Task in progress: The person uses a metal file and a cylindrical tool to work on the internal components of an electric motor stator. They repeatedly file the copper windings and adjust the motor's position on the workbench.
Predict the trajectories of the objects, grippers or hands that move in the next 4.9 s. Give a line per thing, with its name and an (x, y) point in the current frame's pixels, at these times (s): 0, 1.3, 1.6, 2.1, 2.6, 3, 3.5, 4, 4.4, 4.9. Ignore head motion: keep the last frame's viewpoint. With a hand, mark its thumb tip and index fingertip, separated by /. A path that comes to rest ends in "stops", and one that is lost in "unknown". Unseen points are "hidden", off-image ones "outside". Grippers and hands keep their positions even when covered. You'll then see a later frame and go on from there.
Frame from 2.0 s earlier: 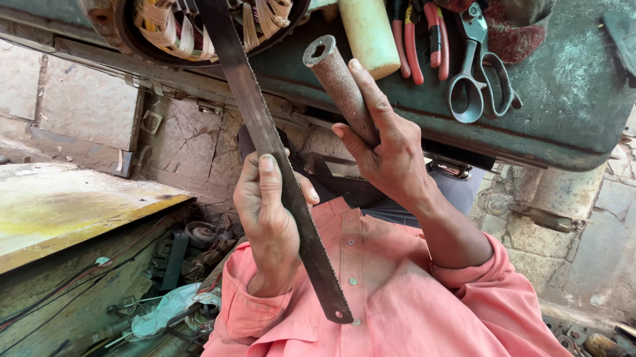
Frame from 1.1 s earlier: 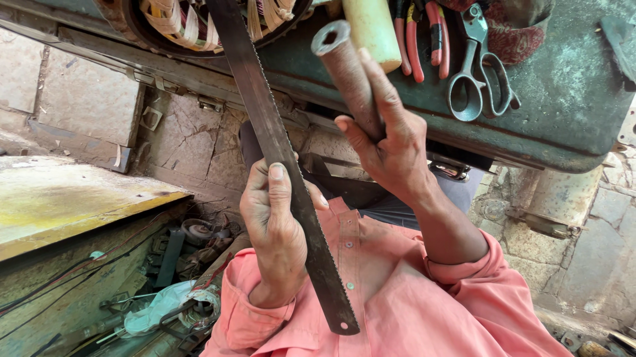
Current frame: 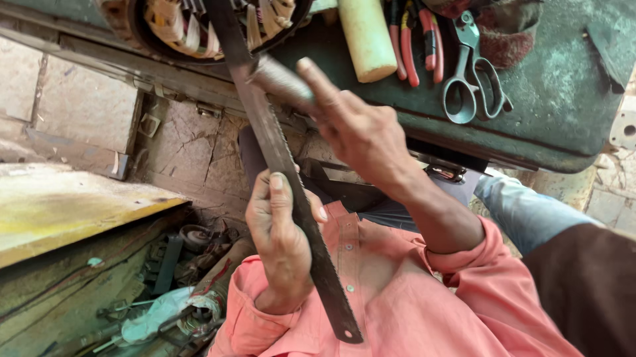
dark hacksaw blade: (282, 169) (278, 177) (280, 181) (283, 164) (281, 152) (284, 152) (281, 157) (283, 152) (285, 155) (278, 168)
hollow metal cylinder: (301, 94) (284, 91) (301, 93) (310, 98) (358, 76) (305, 104) (320, 87) (304, 103) (300, 103) (343, 75)
left hand: (273, 178)/(298, 174) (274, 201)/(295, 199) (273, 201)/(296, 204) (282, 191)/(303, 191) (287, 178)/(303, 170) (282, 164)/(302, 158) (266, 146)/(285, 144) (278, 159)/(294, 155) (279, 159)/(298, 158) (271, 178)/(293, 173)
right hand: (317, 122)/(309, 72) (311, 125)/(298, 65) (315, 119)/(311, 61) (312, 121)/(316, 67) (345, 104)/(368, 52) (310, 121)/(309, 69) (323, 113)/(323, 58) (321, 115)/(319, 87) (315, 125)/(305, 67) (328, 112)/(342, 58)

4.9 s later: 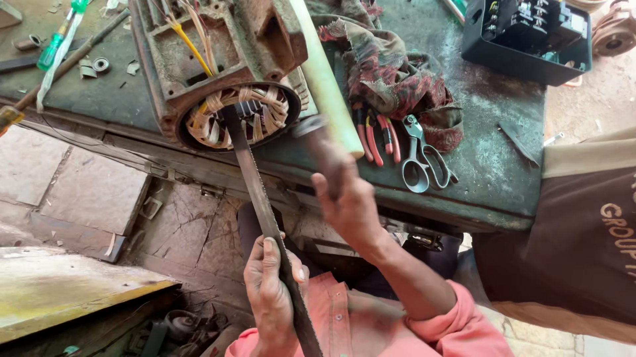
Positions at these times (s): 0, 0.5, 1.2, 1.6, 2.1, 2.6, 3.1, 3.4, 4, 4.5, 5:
dark hacksaw blade: (272, 233) (269, 239) (279, 237) (261, 232) (256, 223) (255, 224) (259, 224) (260, 230) (250, 239) (268, 237) (253, 228)
hollow metal cylinder: (325, 159) (301, 179) (332, 189) (316, 190) (310, 176) (325, 165) (268, 175) (270, 176) (277, 172) (305, 180) (310, 175)
left hand: (266, 242)/(285, 238) (268, 256)/(284, 250) (277, 250)/(294, 246) (258, 236)/(274, 231) (252, 223)/(269, 217) (250, 221)/(267, 215) (248, 212)/(266, 209) (253, 229)/(271, 227) (250, 256)/(266, 251) (266, 254)/(281, 247) (247, 236)/(266, 232)
right hand: (315, 187)/(324, 147) (305, 206)/(297, 161) (322, 208)/(335, 170) (308, 210)/(319, 172) (301, 194)/(319, 149) (310, 185)/(334, 146) (283, 198)/(281, 150) (283, 198)/(282, 150) (280, 197)/(281, 154) (297, 201)/(315, 157) (300, 196)/(322, 152)

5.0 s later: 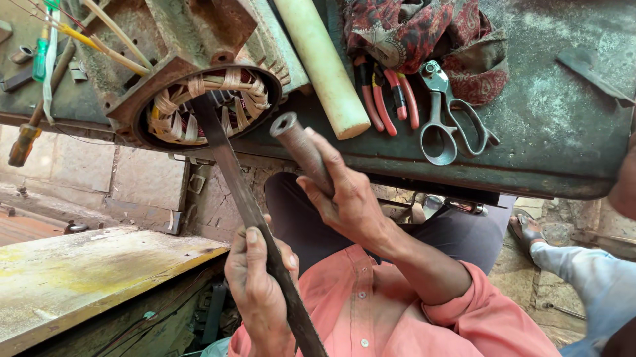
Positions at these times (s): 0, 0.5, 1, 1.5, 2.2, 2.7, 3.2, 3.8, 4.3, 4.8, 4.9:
dark hacksaw blade: (256, 223) (264, 218) (263, 218) (264, 216) (269, 228) (263, 222) (258, 220) (260, 226) (255, 227) (257, 230) (260, 230)
hollow metal cylinder: (308, 159) (268, 153) (292, 152) (319, 139) (285, 166) (303, 138) (289, 145) (308, 169) (315, 158) (272, 169) (269, 171)
left hand: (250, 233)/(271, 224) (246, 201)/(268, 194) (252, 211)/(272, 206) (257, 218)/(278, 211) (256, 227)/(276, 221) (249, 213)/(270, 209) (242, 209)/(264, 208) (263, 236)/(269, 222) (259, 233)/(270, 229) (262, 243)/(274, 233) (264, 241)/(276, 232)
right hand: (302, 182)/(316, 132) (288, 170)/(279, 137) (293, 173)/(298, 125) (299, 165)/(305, 137) (298, 172)/(307, 155) (295, 169)/(299, 152) (287, 167)/(294, 151) (299, 192)/(310, 174) (300, 179)/(313, 162) (285, 173)/(293, 165) (279, 189)/(283, 168)

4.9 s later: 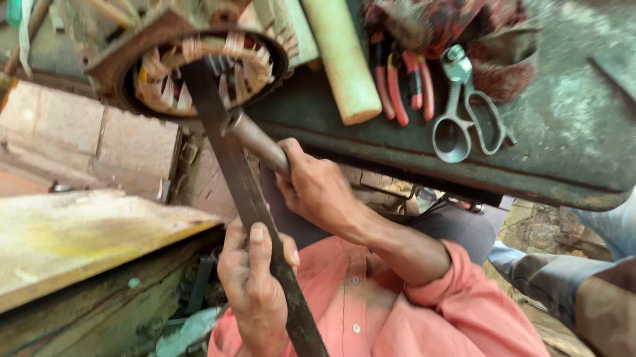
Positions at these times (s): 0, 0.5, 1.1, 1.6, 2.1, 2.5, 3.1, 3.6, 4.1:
dark hacksaw blade: (253, 213) (252, 221) (250, 221) (248, 215) (249, 220) (245, 222) (258, 219) (249, 218) (241, 219)
hollow metal cylinder: (266, 151) (307, 133) (277, 152) (307, 142) (324, 120) (254, 152) (308, 142) (327, 120) (260, 141)
left hand: (257, 226)/(270, 216) (256, 243)/(268, 228) (255, 250)/(267, 231) (256, 251)/(267, 233) (258, 260)/(269, 244) (255, 263)/(264, 249) (264, 260)/(278, 246) (255, 250)/(271, 233) (250, 259)/(261, 243)
right hand: (276, 170)/(282, 148) (283, 158)/(294, 141) (278, 178)/(285, 158) (298, 163)/(314, 153) (286, 155)/(298, 149) (273, 176)/(274, 151) (298, 163)/(312, 153) (299, 147)/(312, 139) (271, 160)/(279, 143)

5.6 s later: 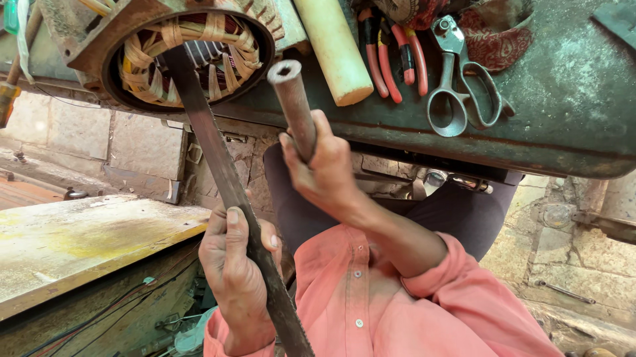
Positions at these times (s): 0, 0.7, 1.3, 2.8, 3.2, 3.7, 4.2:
dark hacksaw blade: (237, 203) (239, 194) (269, 202) (297, 179) (297, 181) (304, 190) (311, 192)
hollow metal cylinder: (299, 116) (250, 130) (301, 130) (282, 80) (286, 88) (296, 58) (313, 88)
left hand: (233, 213)/(248, 207) (231, 193)/(251, 199) (265, 214)/(282, 205) (277, 163)/(301, 178) (278, 166)/(302, 185) (294, 186)/(315, 206) (300, 189)/(321, 210)
right hand: (277, 143)/(289, 131) (269, 160)/(271, 131) (294, 156)/(306, 132) (337, 85)/(272, 53) (333, 95)/(264, 51) (318, 93)/(255, 51) (348, 102)/(291, 55)

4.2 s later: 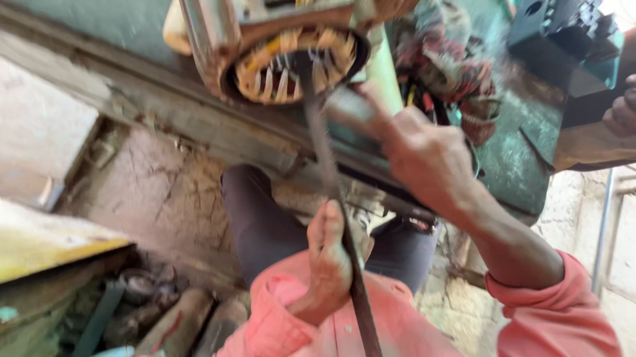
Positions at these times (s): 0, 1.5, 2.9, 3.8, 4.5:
dark hacksaw blade: (338, 208) (330, 191) (344, 189) (342, 202) (350, 214)
hollow metal cylinder: (366, 119) (345, 118) (438, 83) (358, 118) (358, 113)
left hand: (329, 204)/(344, 226) (315, 181)/(332, 204) (345, 170)/(351, 192) (344, 204)/(360, 214) (350, 216)/(361, 236)
right hand: (384, 137)/(366, 88) (380, 130)/(370, 99) (402, 95)/(417, 79) (390, 119)/(383, 95) (382, 111)/(372, 95)

